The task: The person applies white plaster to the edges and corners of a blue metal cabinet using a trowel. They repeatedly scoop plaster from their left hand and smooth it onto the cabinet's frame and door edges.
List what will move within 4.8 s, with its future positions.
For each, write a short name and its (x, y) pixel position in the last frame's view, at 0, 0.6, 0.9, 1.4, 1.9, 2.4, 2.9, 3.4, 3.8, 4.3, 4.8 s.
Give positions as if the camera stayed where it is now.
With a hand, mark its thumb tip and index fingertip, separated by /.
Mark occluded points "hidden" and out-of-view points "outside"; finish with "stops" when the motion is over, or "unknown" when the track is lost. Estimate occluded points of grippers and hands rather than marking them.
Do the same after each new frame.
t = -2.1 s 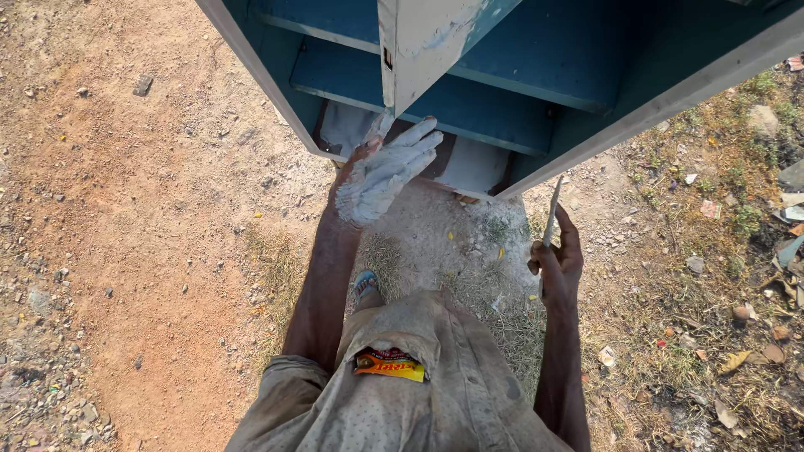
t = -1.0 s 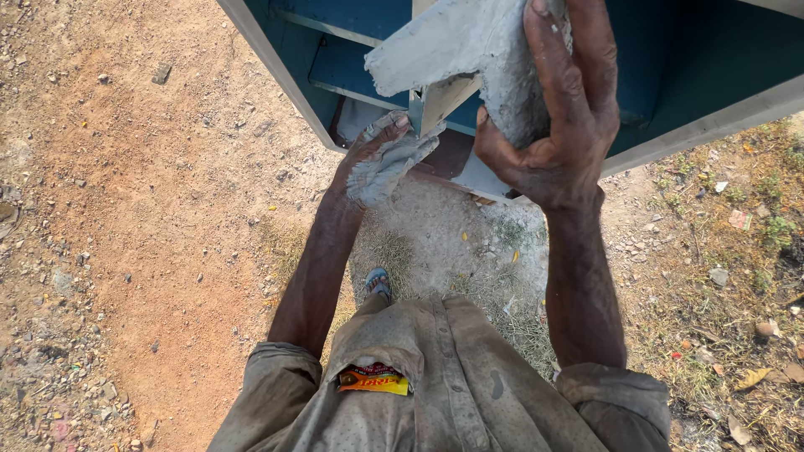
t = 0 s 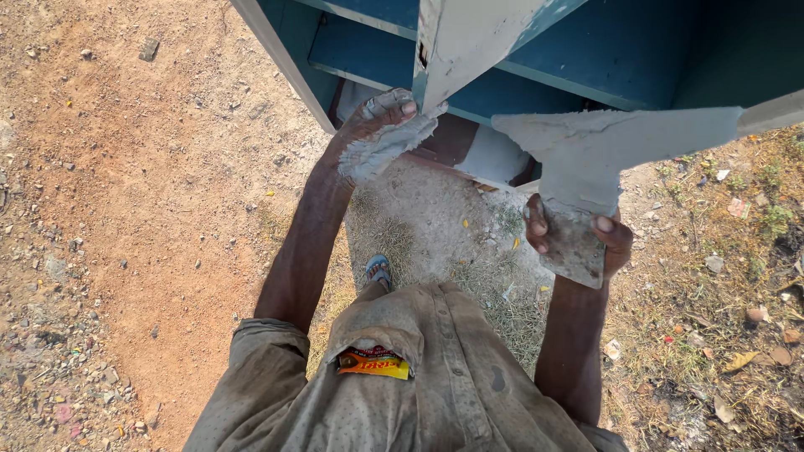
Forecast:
flat metal plastering trowel: (584, 176) (517, 234) (458, 280) (578, 342) (595, 357) (606, 340) (572, 241) (535, 134) (498, 19) outside (473, 80)
blue metal cabinet door: (471, 40) (532, 94) (720, 194) (771, 176) outside outside (475, 81) (463, 31) (433, 58) (432, 49) (463, 22)
left hand: (395, 112)/(406, 105) (402, 175)/(448, 172) (426, 195)/(471, 197) (720, 208)/(741, 198) (791, 184)/outside (650, 214)/(674, 206) (408, 137)/(433, 110) (388, 92)/(415, 85) (388, 82)/(397, 76) (396, 81)/(406, 75) (382, 115)/(397, 83)
right hand: (598, 221)/(571, 176) (513, 271)/(500, 231) (459, 311)/(466, 270) (566, 357)/(587, 335) (583, 370)/(603, 353) (597, 348)/(612, 330) (562, 261)/(577, 224) (523, 195)/(564, 121) (481, 87)/outside (465, 66)/outside (459, 114)/(498, 57)

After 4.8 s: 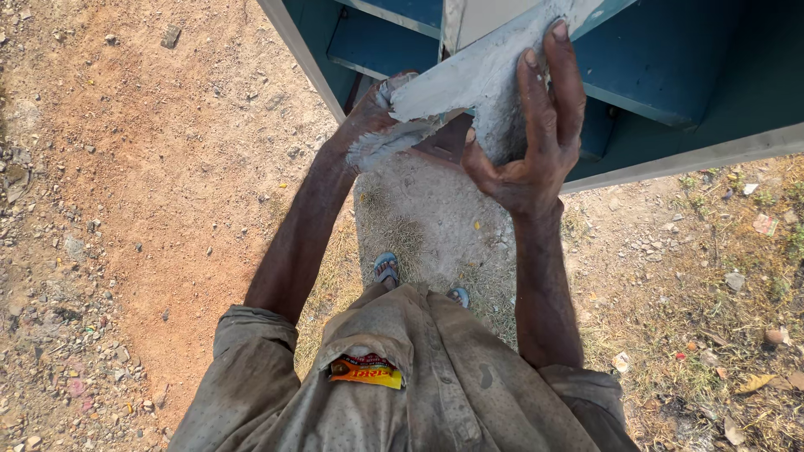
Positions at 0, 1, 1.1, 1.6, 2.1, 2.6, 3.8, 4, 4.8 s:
flat metal plastering trowel: (490, 85) (474, 134) (469, 138) (491, 187) (490, 249) (494, 294) (647, 277) (627, 235) (590, 173)
blue metal cabinet door: (484, 23) (504, 45) (498, 49) (557, 96) (723, 227) (723, 227) (539, 152) (502, 129) (514, 131)
left hand: (395, 116)/(413, 83) (430, 111)/(433, 108) (425, 107)/(431, 100) (380, 95)/(406, 79) (387, 205)/(430, 209) (467, 215)/(499, 206) (475, 216)/(498, 184) (454, 185)/(481, 154) (443, 143)/(474, 141)
right hand: (474, 120)/(518, 63) (464, 170)/(490, 125) (462, 176)/(484, 129) (483, 222)/(508, 170) (497, 285)/(484, 254) (486, 323)/(505, 295) (664, 299)/(638, 278) (647, 261)/(625, 232) (618, 155)/(590, 147)

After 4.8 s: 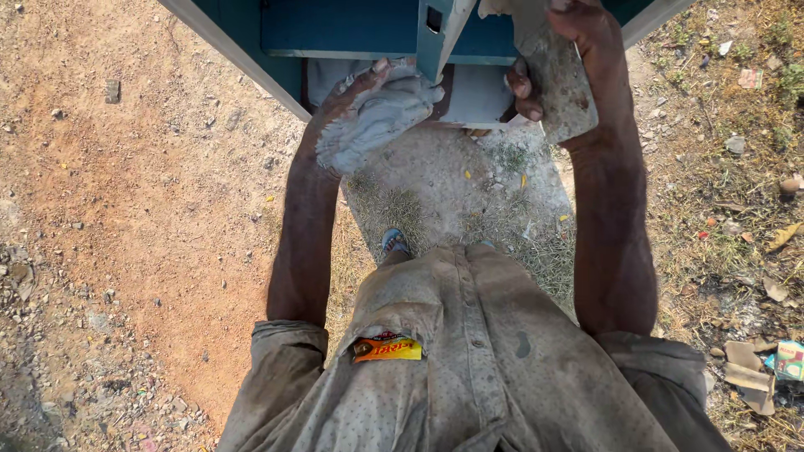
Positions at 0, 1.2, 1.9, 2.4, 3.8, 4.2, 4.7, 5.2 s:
flat metal plastering trowel: (543, 50) (454, 163) (571, 205) (593, 209) (445, 69) (452, 90) (573, 71) (591, 40)
blue metal cabinet door: (442, 31) (450, 38) (596, 64) (488, 40) (407, 30) (404, 32) (431, 21) (433, 17)
left hand: (373, 76)/(411, 68) (376, 68)/(396, 55) (488, 113)/(534, 115) (461, 109)/(485, 94) (382, 78)/(390, 71) (369, 75)/(373, 65) (393, 75)/(401, 69) (383, 67)/(396, 74)
right hand: (566, 15)/(533, 20) (468, 204)/(463, 142) (562, 236)/(571, 200) (587, 236)/(596, 206) (451, 111)/(466, 45) (474, 140)/(470, 77) (656, 62)/(561, 69) outside/(534, 12)

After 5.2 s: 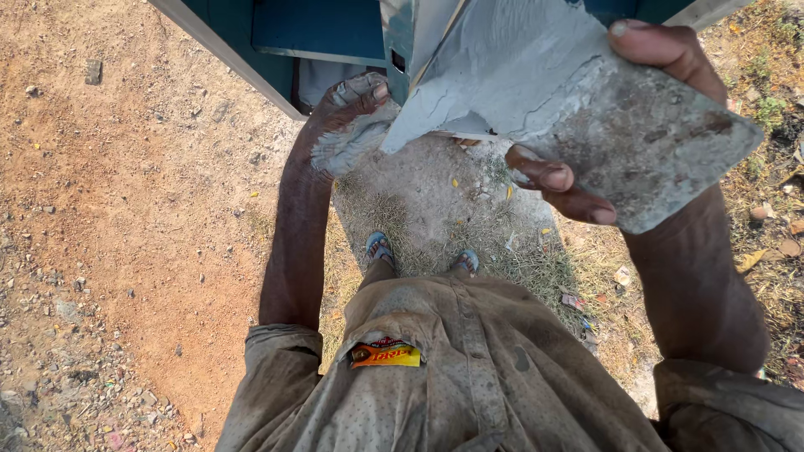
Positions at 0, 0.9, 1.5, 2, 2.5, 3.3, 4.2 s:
flat metal plastering trowel: (553, 94) (615, 181) (449, 235) (529, 207) (487, 228) (356, 230) (374, 208)
blue metal cabinet door: (417, 38) (419, 35) (461, 57) (461, 57) (461, 57) hidden hidden
left hand: (363, 86)/(377, 93) (350, 92)/(386, 84) (393, 195)/(442, 172) (413, 196)/(465, 165) (440, 129)/(446, 113) (236, 173)/(294, 156) (236, 208)/(280, 164)
right hand: (630, 35)/(501, 61) (665, 214)/(617, 190) (464, 275)/(460, 229) (538, 229)/(523, 199) (511, 214)/(478, 215) (400, 224)/(350, 230) (397, 239)/(374, 197)

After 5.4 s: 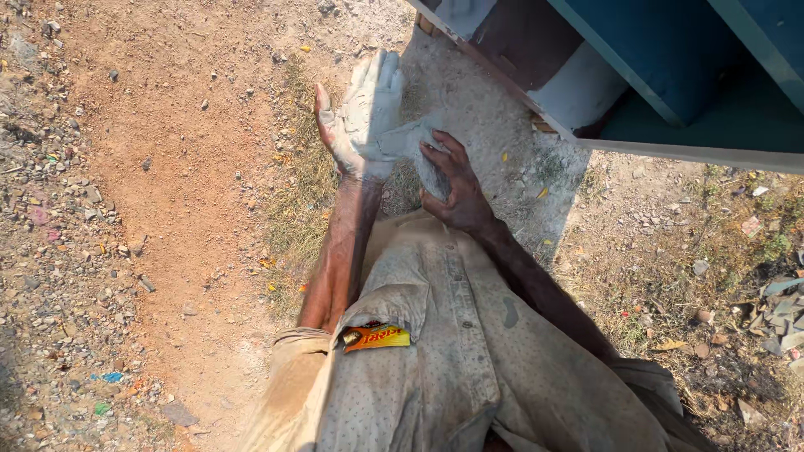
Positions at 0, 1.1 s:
flat metal plastering trowel: (415, 148) (419, 67)
left hand: (318, 72)/(386, 42) outside/(365, 10)
right hand: (426, 194)/(426, 145) (463, 71)/(408, 59)

